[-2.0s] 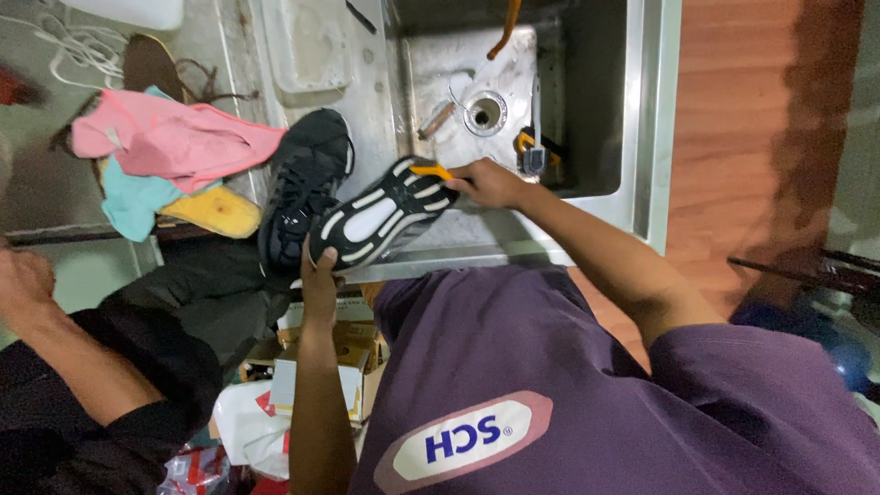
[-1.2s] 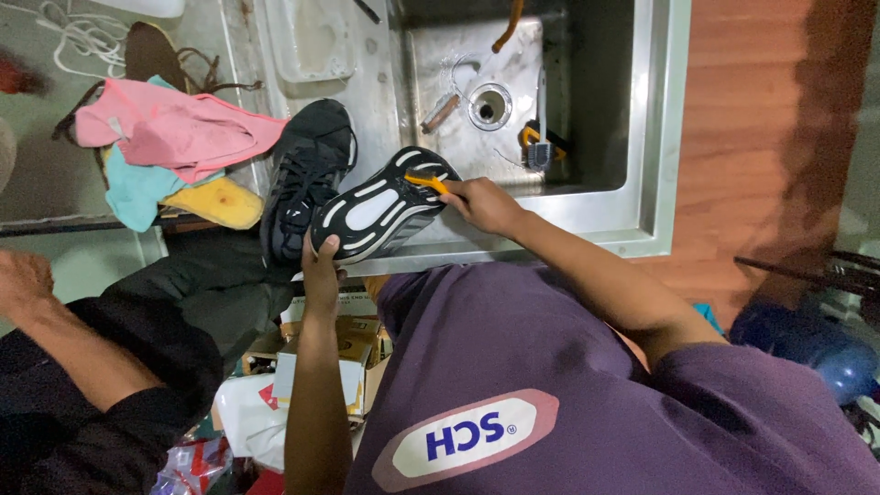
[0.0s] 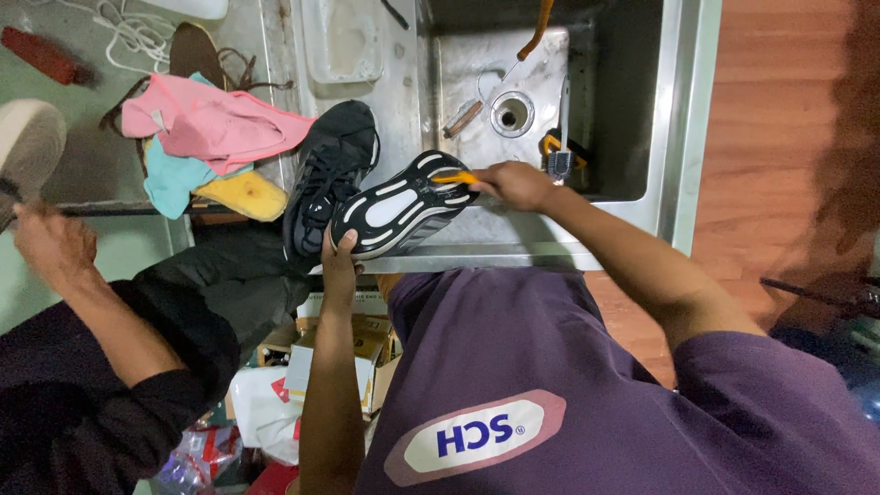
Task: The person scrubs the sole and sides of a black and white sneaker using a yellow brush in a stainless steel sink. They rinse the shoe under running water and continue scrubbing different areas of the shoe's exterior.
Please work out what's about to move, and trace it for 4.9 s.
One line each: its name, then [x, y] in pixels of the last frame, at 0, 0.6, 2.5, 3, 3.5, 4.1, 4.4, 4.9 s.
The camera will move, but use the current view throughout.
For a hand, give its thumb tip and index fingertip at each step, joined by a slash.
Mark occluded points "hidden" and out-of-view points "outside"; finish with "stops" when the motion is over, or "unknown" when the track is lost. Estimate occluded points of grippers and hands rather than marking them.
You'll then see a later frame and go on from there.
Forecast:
black and white sneaker: [401, 206] [397, 211] [409, 233] [403, 213] [402, 205] [405, 205] [401, 207] [410, 204]
yellow brush with black grip: [467, 177] [423, 179] [468, 147] stops
left hand: [355, 230]/[336, 212] [355, 228]/[337, 213] [357, 265]/[338, 245] [353, 240]/[335, 227] [368, 224]/[337, 205] [379, 231]/[354, 210] [379, 230]/[354, 213] [384, 223]/[355, 205]
right hand: [469, 188]/[460, 179] [426, 187]/[418, 178] [519, 81]/[514, 93] [517, 114]/[518, 116] [426, 188]/[416, 184] [432, 200]/[423, 194] [442, 196]/[437, 194] [427, 195]/[424, 193]

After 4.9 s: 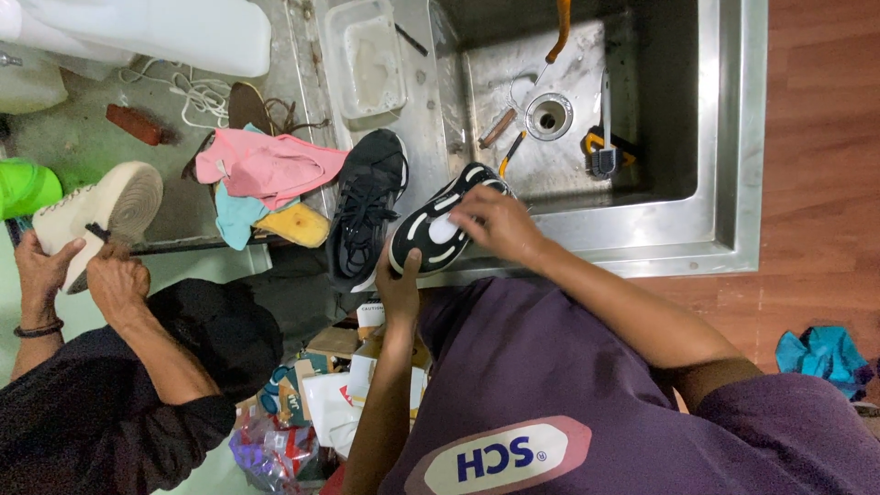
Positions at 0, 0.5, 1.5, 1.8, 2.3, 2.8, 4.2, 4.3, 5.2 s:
black and white sneaker: [443, 223] [424, 220] [423, 237] [422, 230] [423, 227] [443, 240] [456, 260] stops
yellow brush with black grip: [512, 153] [512, 153] [535, 70] [535, 60] [551, 83] hidden [513, 224] [502, 233] [519, 217]
left hand: [417, 244]/[393, 227] [378, 252]/[364, 229] [373, 267]/[366, 253] [372, 255]/[366, 248] [378, 257]/[369, 243] [397, 289]/[399, 269] [440, 304]/[418, 278] [441, 305]/[418, 280] [441, 297]/[417, 274]
right hand: [456, 214]/[454, 212] [577, 178]/[581, 176] [542, 82]/[544, 77] [546, 63]/[542, 72] [554, 71]/[549, 80] [529, 129]/[535, 135] [489, 215]/[519, 228] [479, 224]/[512, 236] [492, 213]/[521, 221]

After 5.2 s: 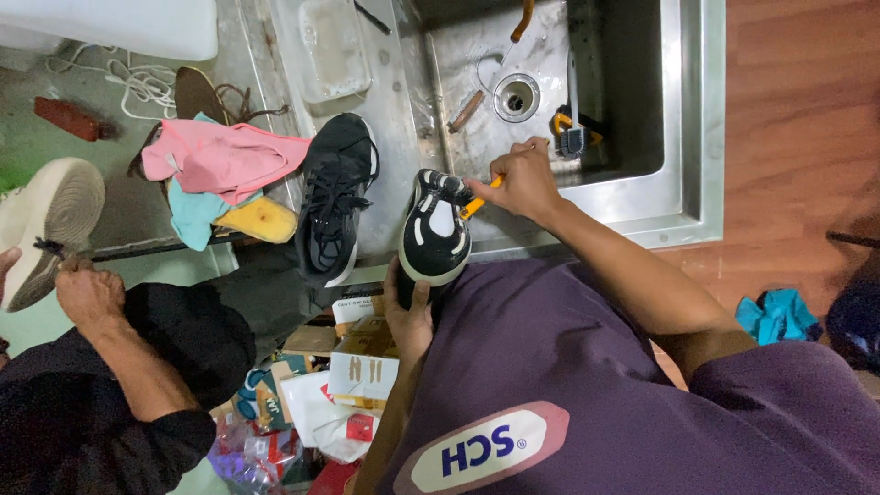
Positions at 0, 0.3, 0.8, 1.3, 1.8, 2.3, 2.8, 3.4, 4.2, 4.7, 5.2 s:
yellow brush with black grip: [494, 186] [501, 184] [483, 193] [475, 192] [496, 187] [474, 198] [484, 169] [492, 174] [480, 189] [446, 186] [472, 170]
left hand: [420, 274]/[393, 254] [420, 272]/[392, 252] [415, 256]/[392, 244] [412, 256]/[389, 246] [403, 266]/[385, 254] [403, 268]/[385, 254] [395, 272]/[379, 258] [400, 271]/[383, 257] stops
right hand: [466, 185]/[496, 191] [469, 183]/[500, 191] [455, 190]/[487, 202] [452, 183]/[484, 193] [465, 182]/[496, 192] [441, 202]/[472, 204] [452, 176]/[479, 181] [462, 180]/[488, 187] [453, 190]/[481, 198] [422, 184]/[445, 191] [437, 175]/[465, 182]

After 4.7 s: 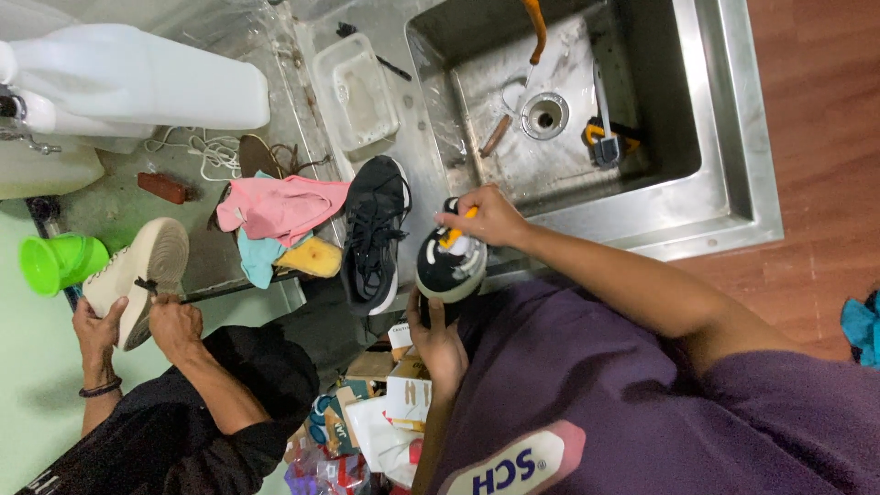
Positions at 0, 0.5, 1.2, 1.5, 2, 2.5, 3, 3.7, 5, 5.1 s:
yellow brush with black grip: [466, 219] [488, 202] [471, 210] [463, 220] [491, 200] [480, 212] [485, 201] [470, 216] [470, 179] [462, 193]
left hand: [432, 296]/[416, 284] [428, 296]/[415, 286] [424, 288]/[412, 279] [419, 296]/[408, 281] [423, 295]/[411, 283] [442, 281]/[424, 271] [435, 280]/[415, 271] [431, 283]/[413, 274] [443, 266]/[425, 248] [444, 269]/[424, 251]
right hand: [443, 218]/[466, 223] [455, 209]/[483, 213] [441, 215]/[470, 225] [441, 211]/[464, 220] [461, 197]/[482, 207] [455, 208]/[476, 221] [469, 199]/[486, 204] [454, 206]/[477, 214] [431, 196]/[463, 196] [425, 212]/[456, 206]

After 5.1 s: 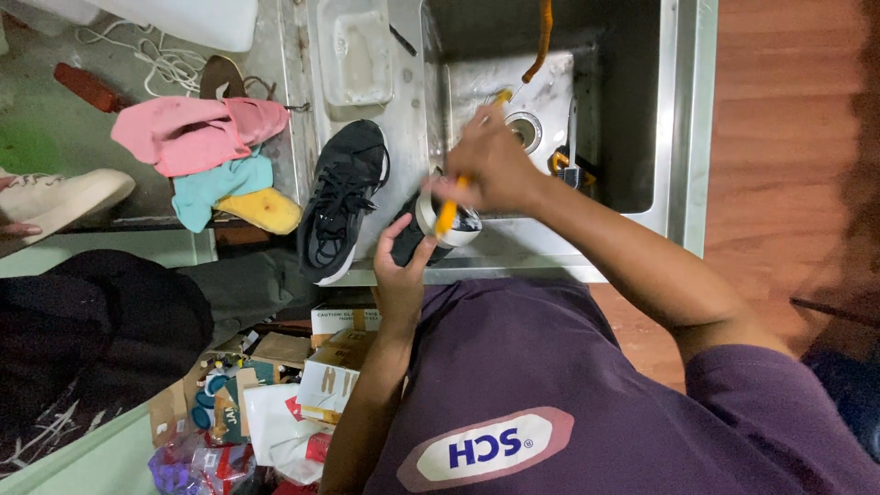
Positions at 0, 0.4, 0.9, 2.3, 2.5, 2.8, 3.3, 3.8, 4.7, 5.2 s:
black and white sneaker: [439, 223] [443, 220] [430, 238] [425, 239] [428, 234] [428, 239] [424, 241] [417, 246] [422, 224] [433, 228]
yellow brush with black grip: [469, 166] [465, 145] [457, 187] [443, 199] [474, 177] [469, 174] [464, 173] [424, 202] [453, 201] [449, 167]
left hand: [430, 240]/[408, 219] [437, 248]/[410, 226] [408, 269]/[384, 247] [401, 276]/[381, 251] [399, 281]/[379, 254] [381, 280]/[376, 257] [372, 278]/[373, 261] [372, 275]/[371, 255] [395, 253]/[384, 237] [414, 238]/[396, 222]
right hand: [428, 176]/[457, 179] [427, 170]/[453, 171] [428, 182]/[451, 191] [421, 192]/[438, 199] [450, 171]/[466, 181] [438, 176]/[452, 185] [436, 174]/[449, 180] [405, 188]/[418, 191] [417, 196]/[441, 205] [409, 190]/[439, 189]

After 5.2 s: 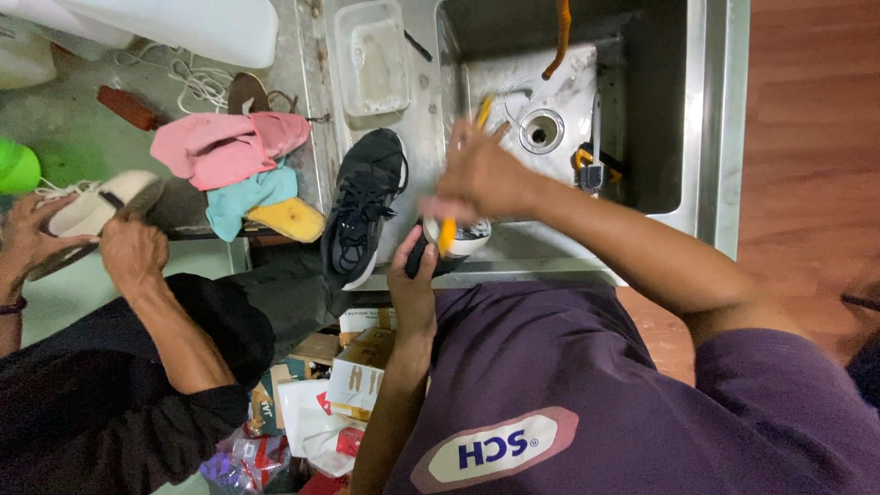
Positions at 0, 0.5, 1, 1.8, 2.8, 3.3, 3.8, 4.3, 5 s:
black and white sneaker: [451, 234] [460, 227] [471, 226] [445, 231] [439, 242] stops
yellow brush with black grip: [463, 176] [501, 168] [565, 203] [499, 208] [479, 190] [477, 203] [473, 209] [490, 197] [470, 208]
left hand: [431, 245]/[415, 228] [442, 247]/[422, 232] [457, 242]/[433, 230] [405, 260]/[402, 249] [401, 263]/[401, 253] [393, 266]/[394, 258] [398, 267]/[397, 257] [390, 268]/[389, 259] [390, 263]/[393, 251]
right hand: [425, 200]/[455, 198] [464, 176]/[491, 181] [523, 191]/[543, 206] [480, 200]/[495, 218] [445, 188]/[465, 201] [452, 199]/[468, 210] [449, 200]/[471, 215] [459, 196]/[478, 207] [443, 208]/[467, 214]

